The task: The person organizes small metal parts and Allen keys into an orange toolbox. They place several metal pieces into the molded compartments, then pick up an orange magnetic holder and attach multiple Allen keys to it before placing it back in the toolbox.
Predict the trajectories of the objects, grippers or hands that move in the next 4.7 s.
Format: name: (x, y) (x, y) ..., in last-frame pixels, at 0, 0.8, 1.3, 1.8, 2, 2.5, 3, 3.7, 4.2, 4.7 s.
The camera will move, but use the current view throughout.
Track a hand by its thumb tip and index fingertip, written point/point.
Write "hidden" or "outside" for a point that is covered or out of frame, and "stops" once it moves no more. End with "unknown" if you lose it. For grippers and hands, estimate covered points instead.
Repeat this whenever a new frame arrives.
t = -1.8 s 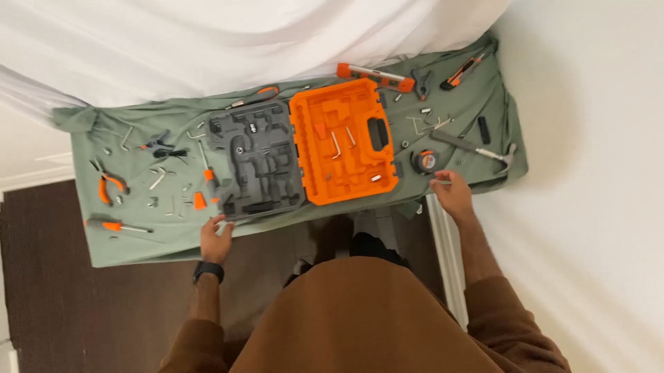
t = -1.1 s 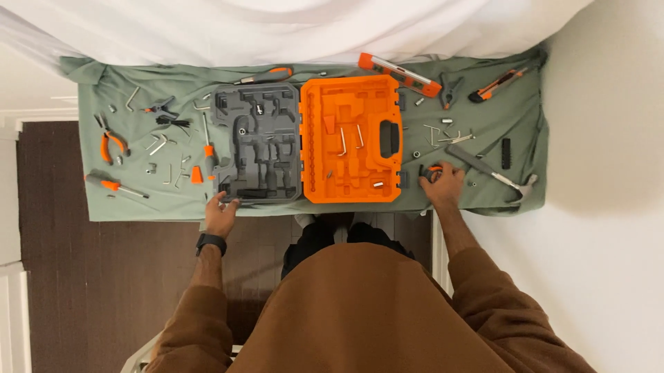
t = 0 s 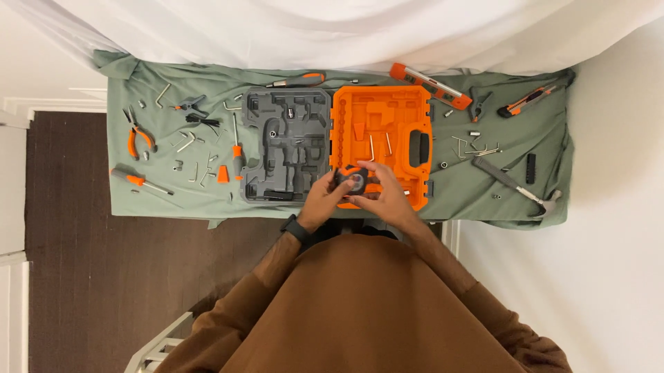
black and orange tape measure: (352, 180) (316, 177) (311, 180) (306, 185) (306, 186) (306, 190) (322, 188) (379, 191) (398, 196) (405, 193)
chrome socket: (406, 193) (403, 193) (400, 183) (396, 173) (393, 165) stops
left hand: (350, 181)/(351, 177) (312, 174)/(318, 172) (307, 180)/(312, 177) (302, 183)/(308, 181) (302, 184)/(307, 181) (303, 187)/(307, 185) (318, 185)/(323, 183) (376, 188)/(378, 175) (396, 198)/(386, 189) (400, 189)/(394, 181)
right hand: (349, 199)/(360, 161) (409, 193)/(407, 191) (405, 193)/(406, 193) (397, 178)/(401, 174) (394, 168)/(398, 163) (391, 164)/(393, 160) (394, 170)/(398, 161) (384, 197)/(390, 178) (406, 197)/(412, 192) (413, 196)/(419, 188)

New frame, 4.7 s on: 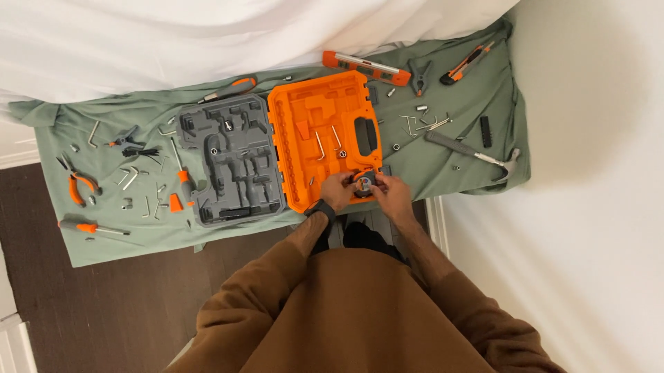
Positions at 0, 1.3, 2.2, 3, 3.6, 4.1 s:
right hand: (371, 185)/(377, 175) (370, 175)/(374, 174) (371, 173)/(375, 174) (373, 172)/(376, 173) (371, 190)/(369, 169) (369, 184)/(372, 171)

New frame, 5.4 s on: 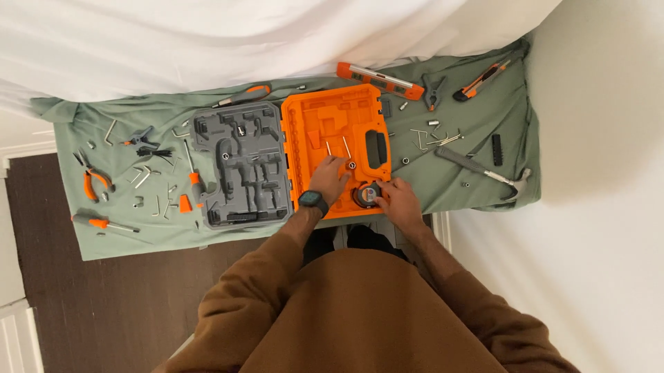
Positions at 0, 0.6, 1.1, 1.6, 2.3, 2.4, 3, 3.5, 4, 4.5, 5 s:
chrome socket: (352, 165) (353, 166) (322, 186) (294, 194) (264, 207) (260, 208) (242, 214) (246, 214) (263, 174) (304, 133) (321, 117)
left hand: (348, 173)/(346, 159) (354, 168)/(352, 161) (317, 188)/(327, 188) (285, 196)/(296, 191) (249, 211)/(257, 192) (246, 211)/(255, 194) (227, 211)/(245, 199) (240, 217)/(247, 206) (256, 178)/(259, 173) (276, 172)/(276, 165) (297, 198)/(279, 176)
right hand: (377, 197)/(377, 181) (381, 204)/(382, 190) (325, 197)/(322, 177) (295, 205)/(290, 185) (267, 220)/(269, 203) (263, 222)/(266, 206) (241, 225)/(241, 200) (244, 219)/(244, 206) (262, 177)/(269, 172) (303, 135)/(308, 123) (322, 119)/(323, 108)

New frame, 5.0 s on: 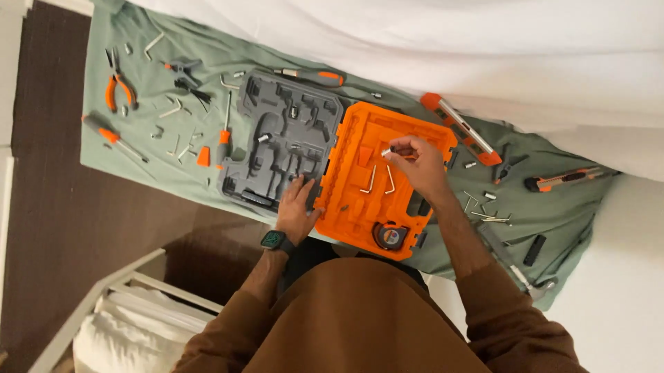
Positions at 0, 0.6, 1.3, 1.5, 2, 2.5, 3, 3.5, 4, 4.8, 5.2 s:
chrome socket: (386, 152) (373, 124) (357, 117) stops
chrome socket: (441, 221) (441, 221) (441, 221) (441, 221) (441, 221) (441, 221) (441, 221) (441, 221) (441, 221) (454, 235) (416, 325)
left hand: (320, 210)/(312, 180) (324, 230)/(313, 181) (324, 233)/(312, 181) (324, 234)/(312, 181) (323, 234)/(311, 181) (320, 234)/(309, 183) (304, 237)/(301, 199) (293, 250)/(299, 217) (300, 251)/(298, 222) (352, 271)/(342, 244) (390, 331)/(391, 309)
right hand: (387, 156)/(392, 143) (372, 127)/(373, 116) (357, 120)/(356, 114) (357, 120)/(357, 117) (357, 121)/(362, 125) (356, 117)/(362, 120) (365, 155)/(370, 138) (424, 243)/(427, 234) (444, 235)/(449, 225) (455, 238)/(456, 226) (415, 324)/(414, 303)

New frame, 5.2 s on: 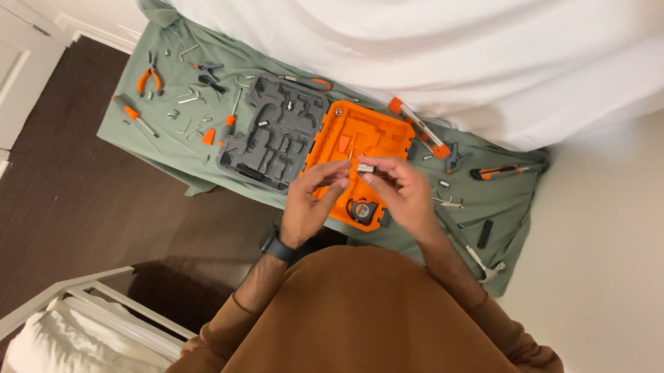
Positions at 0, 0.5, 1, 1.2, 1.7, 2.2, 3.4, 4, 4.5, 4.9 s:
chrome socket: (365, 169) (342, 176) (338, 175) (343, 174) (347, 176) (351, 174) (322, 178) (328, 158) (335, 131) (331, 126)
left hand: (347, 181)/(348, 159) (332, 184)/(334, 168) (333, 186)/(326, 167) (338, 184)/(333, 165) (340, 181)/(339, 167) (345, 179)/(344, 170) (319, 181)/(325, 180) (303, 198)/(298, 185) (302, 202)/(293, 177) (302, 202)/(293, 176)
right hand: (365, 175)/(365, 157) (337, 183)/(339, 163) (343, 180)/(344, 163) (347, 179)/(350, 165) (353, 182)/(357, 165) (355, 179)/(356, 162) (327, 184)/(323, 171) (330, 164)/(332, 156) (338, 137)/(337, 129) (333, 130)/(334, 124)

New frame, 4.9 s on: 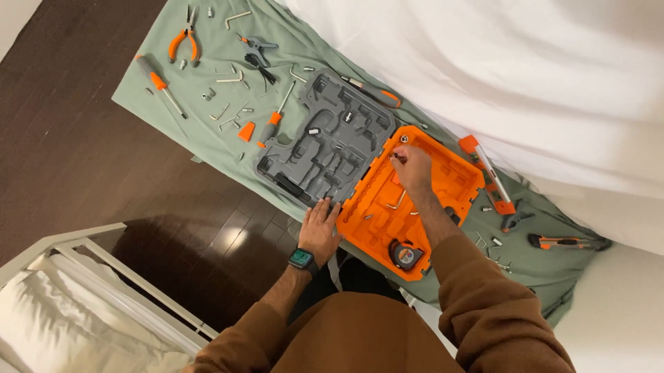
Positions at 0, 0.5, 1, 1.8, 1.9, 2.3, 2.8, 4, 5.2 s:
chrome socket: (313, 131) (313, 131) (313, 131) (313, 131) (313, 131) (316, 131) (320, 131) (394, 297) (446, 297)
left hand: (343, 235)/(339, 203) (344, 236)/(339, 203) (341, 236)/(337, 203) (308, 149)/(309, 140) (309, 142)/(310, 134) (309, 134)/(311, 135) (321, 133)/(319, 130) (389, 320)/(395, 290) (433, 308)/(438, 278)
right hand: (391, 159)/(394, 151) (389, 160)/(390, 158) (390, 153)/(389, 163) (386, 190)/(393, 172) (381, 194)/(387, 177) (386, 203)/(390, 189) (391, 200)/(390, 188) (400, 283)/(405, 257) (448, 293)/(456, 266)

